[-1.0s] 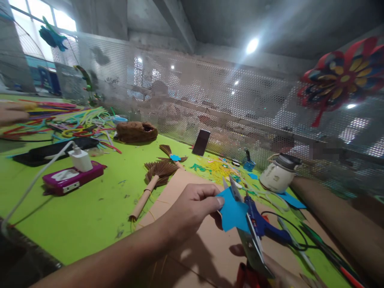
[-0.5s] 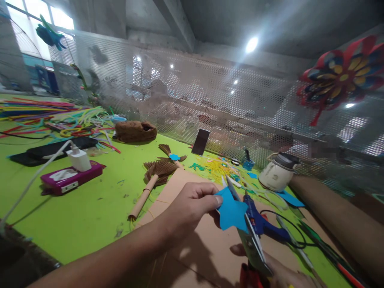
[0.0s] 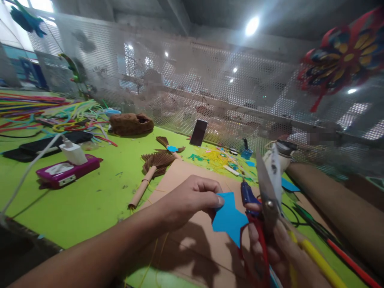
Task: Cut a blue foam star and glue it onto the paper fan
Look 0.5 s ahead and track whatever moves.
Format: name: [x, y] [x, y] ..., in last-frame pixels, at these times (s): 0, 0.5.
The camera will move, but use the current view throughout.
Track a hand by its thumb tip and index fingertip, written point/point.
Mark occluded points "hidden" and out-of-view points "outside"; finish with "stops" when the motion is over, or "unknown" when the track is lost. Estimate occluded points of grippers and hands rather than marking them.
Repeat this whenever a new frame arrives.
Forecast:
blue foam star: [229, 218] [241, 262]
left hand: [226, 204]/[223, 211] [245, 243]/[240, 243]
right hand: [267, 223]/[249, 211] [251, 235]/[244, 202]

